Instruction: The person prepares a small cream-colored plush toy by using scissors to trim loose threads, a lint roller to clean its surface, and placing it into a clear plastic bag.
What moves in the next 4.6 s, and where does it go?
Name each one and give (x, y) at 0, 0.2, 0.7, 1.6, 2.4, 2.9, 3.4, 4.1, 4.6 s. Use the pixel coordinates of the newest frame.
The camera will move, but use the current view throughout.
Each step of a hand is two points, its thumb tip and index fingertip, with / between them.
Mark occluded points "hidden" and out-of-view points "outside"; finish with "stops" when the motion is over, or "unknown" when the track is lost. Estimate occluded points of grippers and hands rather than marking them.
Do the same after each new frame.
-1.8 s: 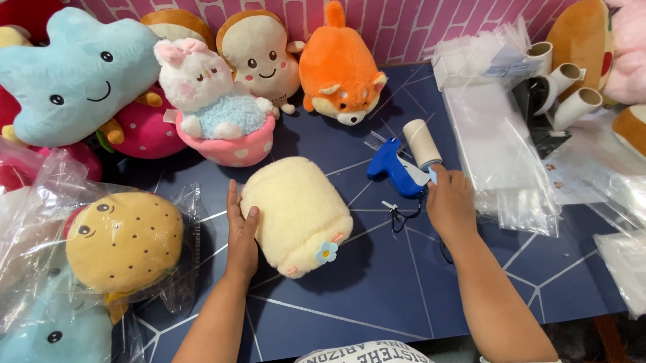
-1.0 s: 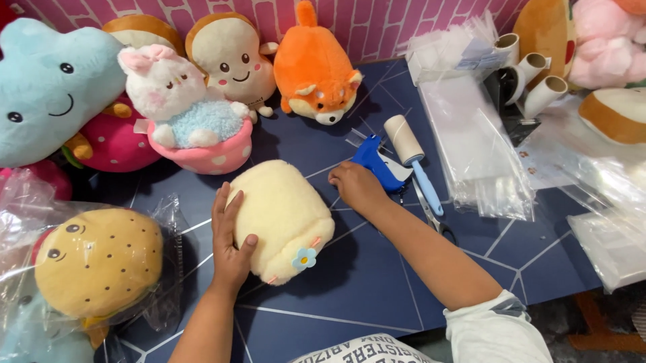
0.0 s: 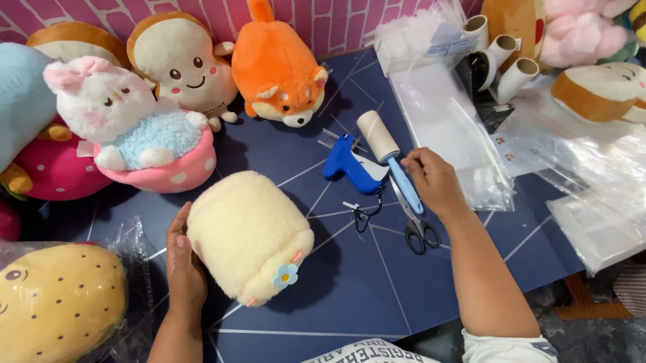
lint roller with light blue handle: (387, 153) (387, 153) (386, 152) (387, 156) (387, 153) (375, 89) (375, 88) (391, 122) (391, 122)
blue tagging gun: (352, 165) (352, 165) (352, 165) (352, 165) (352, 165) (352, 165) (352, 165) (347, 162) (367, 150)
left hand: (182, 238)/(188, 208) (181, 240)/(188, 209) (184, 239)/(189, 208) (188, 240)/(191, 210) (198, 236)/(193, 209) stops
right hand: (408, 161)/(406, 165) (404, 159)/(402, 158) (399, 159)/(399, 154) (403, 321)/(408, 272) (396, 178)/(404, 170) (388, 112)/(382, 91) (385, 104)/(383, 90) (338, 183)/(347, 138) (321, 194)/(315, 165)

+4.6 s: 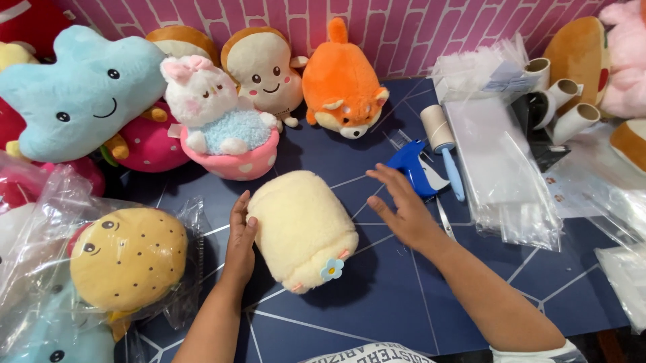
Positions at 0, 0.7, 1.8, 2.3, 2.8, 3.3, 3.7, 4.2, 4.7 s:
left hand: (250, 217)/(245, 195) (272, 221)/(256, 192) (273, 225)/(270, 212) (271, 221)/(245, 200) (294, 227)/(248, 197) (286, 230)/(250, 198) (290, 229)/(256, 197) (304, 295)/(292, 237) (309, 277)/(306, 240)
right hand: (369, 201)/(366, 174) (317, 191)/(311, 177) (272, 232)/(258, 210) (335, 200)/(331, 178) (334, 219)/(333, 191) (287, 250)/(278, 227) (335, 219)/(331, 187) (338, 260)/(330, 236) (334, 260)/(331, 228)

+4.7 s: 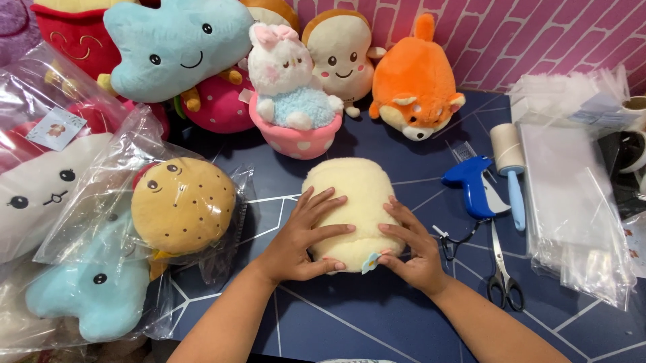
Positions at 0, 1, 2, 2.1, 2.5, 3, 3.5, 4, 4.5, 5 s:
left hand: (349, 269)/(354, 231) (350, 272)/(349, 223) (365, 254)/(349, 226) (366, 256)/(349, 228) (358, 249)/(348, 227) (347, 243)/(349, 229) (347, 261)/(354, 227) (343, 277)/(353, 229) (332, 234)/(344, 203) (330, 219)/(310, 175)
right hand: (375, 258)/(379, 226) (393, 245)/(378, 224) (388, 261)/(379, 223) (360, 268)/(378, 224) (379, 237)/(378, 225) (380, 234)/(381, 223) (371, 256)/(378, 213) (376, 258)/(381, 217) (390, 241)/(388, 203) (389, 224)/(384, 205)

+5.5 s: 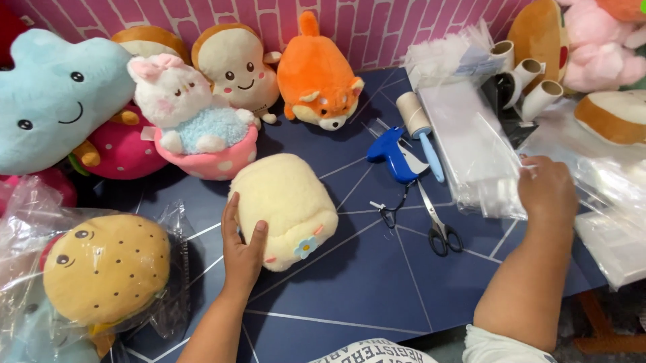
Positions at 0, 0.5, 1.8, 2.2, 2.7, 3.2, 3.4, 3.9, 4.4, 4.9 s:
cream plush toy with blue flower: (284, 210) (281, 209) (283, 209) (284, 204) (284, 201) (328, 171) stops
clear plastic bag: hidden hidden (552, 235) (325, 217) (284, 250) (300, 254) (300, 275) (301, 275) (288, 277) (283, 287)
left hand: (261, 223)/(237, 196) (258, 225)/(232, 197) (261, 225)/(233, 198) (277, 269)/(234, 213) (214, 227)/(190, 199) (251, 233)/(246, 241) (269, 256)/(266, 249) (259, 246)/(257, 243) (224, 225)/(234, 211) (191, 219)/(183, 209)
right hand: (528, 170)/(523, 166) (485, 225)/(497, 209) outside (420, 201)/(420, 186) (314, 236)/(306, 189) (352, 202)/(351, 163) (296, 295)/(290, 245) (306, 247)/(297, 238) (326, 343)/(303, 352) (346, 307)/(315, 325)

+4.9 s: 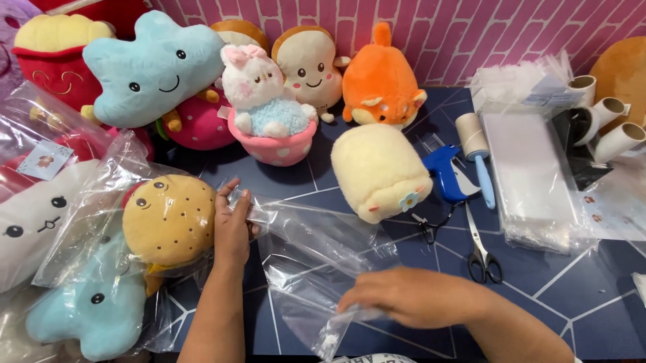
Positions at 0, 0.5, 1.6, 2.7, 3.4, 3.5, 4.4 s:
clear plastic bag: (315, 270) (349, 281) (325, 247) (312, 262) (287, 239) (285, 239) (276, 231)
left hand: (245, 192)/(239, 182) (272, 202)/(269, 200) (253, 196)/(254, 199) (289, 227)/(268, 202) (307, 245)/(308, 223) (299, 239)/(305, 233) (319, 258)/(313, 255)
right hand: (373, 302)/(340, 312) (404, 295)/(380, 297) (322, 331)/(323, 312) (397, 299)/(371, 329) (332, 298)/(316, 271) (333, 292)/(319, 264) (327, 253)/(325, 240)

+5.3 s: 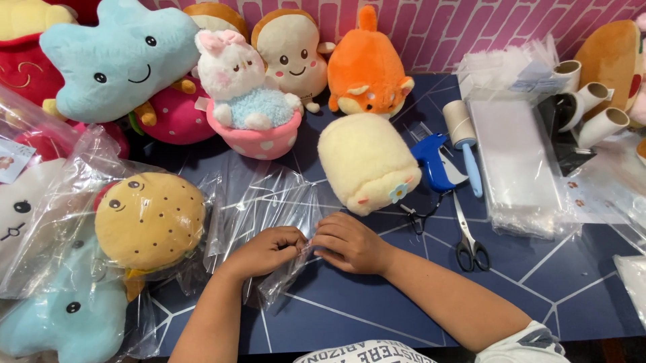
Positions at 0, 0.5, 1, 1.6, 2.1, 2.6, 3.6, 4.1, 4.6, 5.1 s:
cream plush toy with blue flower: (367, 162) (367, 162) (367, 162) (367, 162) (367, 162) (361, 161) (327, 231) (337, 278) (330, 268) (317, 228)
clear plastic bag: (262, 232) (265, 228) (269, 226) (269, 228) (269, 228) (267, 226) (246, 227) (260, 221) (259, 214) (255, 220)
left hand: (302, 248)/(299, 257) (311, 257)/(305, 255) (300, 240)/(304, 260) (286, 223)/(286, 233) (290, 228)/(287, 234) (280, 214)/(279, 221) (292, 229)/(300, 194) (278, 216)/(295, 202) (291, 223)/(291, 200) (363, 257)/(352, 207)
right hand: (312, 250)/(308, 242) (321, 243)/(310, 238) (316, 252)/(307, 247) (313, 257)/(307, 241) (310, 258)/(302, 231) (345, 207)/(393, 155) (363, 291)/(357, 258) (303, 247)/(290, 234) (356, 206)/(338, 200) (373, 238)/(368, 204)

